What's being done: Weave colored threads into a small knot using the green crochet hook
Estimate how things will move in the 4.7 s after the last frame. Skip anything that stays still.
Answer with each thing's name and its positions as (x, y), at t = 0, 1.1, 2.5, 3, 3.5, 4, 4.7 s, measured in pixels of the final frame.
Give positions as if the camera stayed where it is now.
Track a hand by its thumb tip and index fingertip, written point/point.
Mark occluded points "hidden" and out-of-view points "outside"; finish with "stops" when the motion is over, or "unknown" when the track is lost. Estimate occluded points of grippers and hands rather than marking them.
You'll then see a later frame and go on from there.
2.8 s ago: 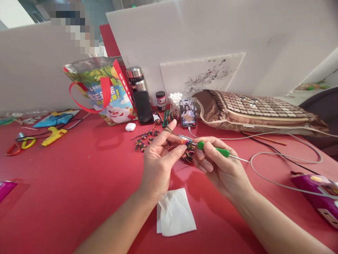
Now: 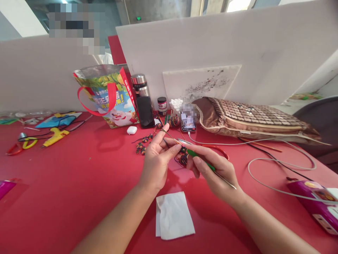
green crochet hook: (202, 161) (199, 160) (195, 147) (186, 142) (178, 136) (190, 155) (190, 156)
small multicolored thread knot: (183, 149) (183, 152) (177, 145) (169, 142) (164, 140) (175, 155) (178, 156)
left hand: (184, 143)/(170, 123) (186, 145)/(173, 126) (178, 139)/(171, 122) (172, 134)/(166, 122) (165, 131)/(161, 126) (180, 147)/(170, 133) (180, 152)/(172, 134)
right hand: (194, 160)/(185, 146) (191, 159)/(183, 147) (179, 157)/(184, 163) (197, 141)/(191, 137) (208, 147)/(191, 134) (181, 173)/(182, 140) (195, 151)/(187, 148)

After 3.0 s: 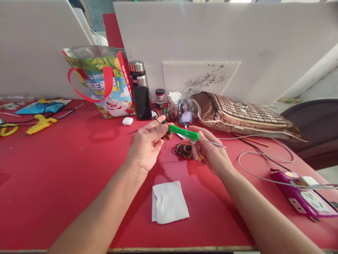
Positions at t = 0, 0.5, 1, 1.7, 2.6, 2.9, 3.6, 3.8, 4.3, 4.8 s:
green crochet hook: (184, 133) (176, 127) (188, 146) (189, 145) (188, 149) (187, 152) (184, 155) (185, 154) (190, 151) (193, 153)
small multicolored thread knot: (168, 133) (163, 131) (173, 145) (176, 146) (175, 146) (175, 147) (174, 148) (173, 148) (170, 144) (169, 143)
left hand: (171, 124)/(165, 112) (164, 122)/(160, 116) (179, 137)/(168, 124) (179, 142)/(171, 124) (178, 139)/(166, 120) (178, 139)/(165, 119) (179, 140)/(168, 120) (178, 141)/(171, 121) (173, 138)/(164, 117) (173, 137)/(165, 116)
right hand: (194, 132)/(188, 129) (205, 137)/(190, 125) (179, 162)/(181, 131) (194, 141)/(185, 137) (192, 148)/(183, 139) (185, 155)/(178, 138) (185, 159)/(178, 138) (185, 159)/(176, 141) (188, 154)/(180, 142) (188, 153)/(180, 142)

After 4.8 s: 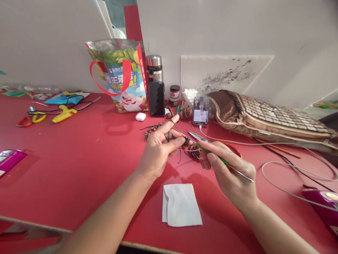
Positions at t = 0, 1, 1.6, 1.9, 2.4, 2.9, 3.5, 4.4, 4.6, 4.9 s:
green crochet hook: (214, 156) (214, 157) (215, 156) (214, 158) (215, 158) (216, 159) (217, 161) (221, 161) (222, 161) (224, 160)
small multicolored thread knot: (186, 142) (184, 141) (182, 140) (179, 142) (179, 142) (178, 141) (173, 146) (173, 154) (173, 154) (175, 155)
left hand: (193, 136)/(182, 113) (190, 135)/(184, 114) (186, 134)/(185, 115) (183, 137)/(185, 115) (182, 136)/(187, 116) (182, 137)/(185, 115) (177, 141)/(187, 126) (178, 150)/(193, 137) (178, 151)/(193, 138) (180, 152)/(194, 140)
right hand: (208, 155)/(201, 142) (206, 155)/(201, 144) (207, 156)/(202, 144) (207, 157)/(201, 146) (207, 157)/(200, 146) (208, 158)/(202, 147) (209, 159)/(201, 152) (213, 158)/(206, 156) (213, 157)/(206, 156) (217, 157)/(210, 157)

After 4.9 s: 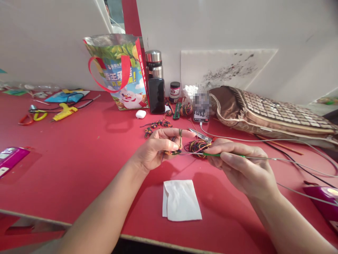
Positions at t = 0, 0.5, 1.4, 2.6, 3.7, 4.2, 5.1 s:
green crochet hook: (224, 156) (220, 145) (219, 140) (222, 139) hidden (229, 157) (232, 155)
small multicolored thread knot: (175, 152) (185, 146) (190, 143) (191, 142) (194, 144) (202, 148) (202, 149)
left hand: (179, 148)/(193, 136) (191, 142)/(199, 127) (197, 141)/(193, 123) (197, 139)/(192, 134) (198, 140)/(195, 138) (202, 145)/(204, 147) (214, 156)/(206, 145)
right hand: (217, 153)/(210, 153) (220, 137)/(211, 143) (219, 134)/(211, 136) (224, 134)/(213, 132) (218, 144)/(207, 140) (203, 148)/(203, 149) (210, 150)/(207, 158)

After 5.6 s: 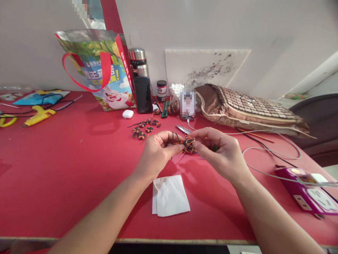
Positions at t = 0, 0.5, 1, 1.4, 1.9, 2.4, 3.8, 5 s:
left hand: (192, 149)/(184, 141) (188, 147)/(184, 146) (190, 151)/(183, 149) (190, 145)/(180, 144) (190, 144)/(180, 142) (195, 148)/(183, 143) (197, 149)/(184, 146) (200, 150)/(194, 143)
right hand: (192, 143)/(189, 139) (192, 146)/(185, 149) (192, 146)/(191, 153) (188, 143)/(191, 146) (185, 145)/(190, 144) (189, 146)/(192, 145) (192, 149)/(191, 151) (190, 144)/(193, 146)

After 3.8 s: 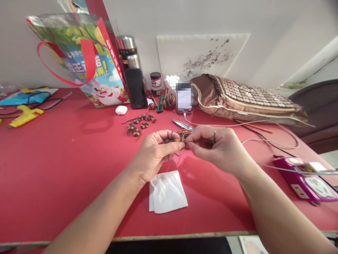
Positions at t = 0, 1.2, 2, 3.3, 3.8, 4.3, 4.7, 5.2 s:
green crochet hook: (213, 143) (212, 139) (216, 128) (197, 145) (201, 142) (209, 144) (216, 136) (221, 133)
small multicolored thread knot: (184, 141) (184, 138) (171, 134) (178, 141) (180, 139) (182, 139) (192, 142) (198, 144)
left hand: (192, 144)/(179, 142) (195, 145)/(189, 138) (178, 130)/(174, 126) (183, 135)/(173, 113) (182, 135)/(166, 107) (188, 141)/(183, 117) (180, 134)/(182, 134) (166, 119)/(165, 137)
right hand: (188, 144)/(186, 147) (185, 139)/(189, 141) (246, 95)/(210, 121) (182, 142)/(191, 145) (187, 134)/(181, 131) (183, 136)/(177, 140) (194, 127)/(184, 136) (199, 124)/(188, 138)

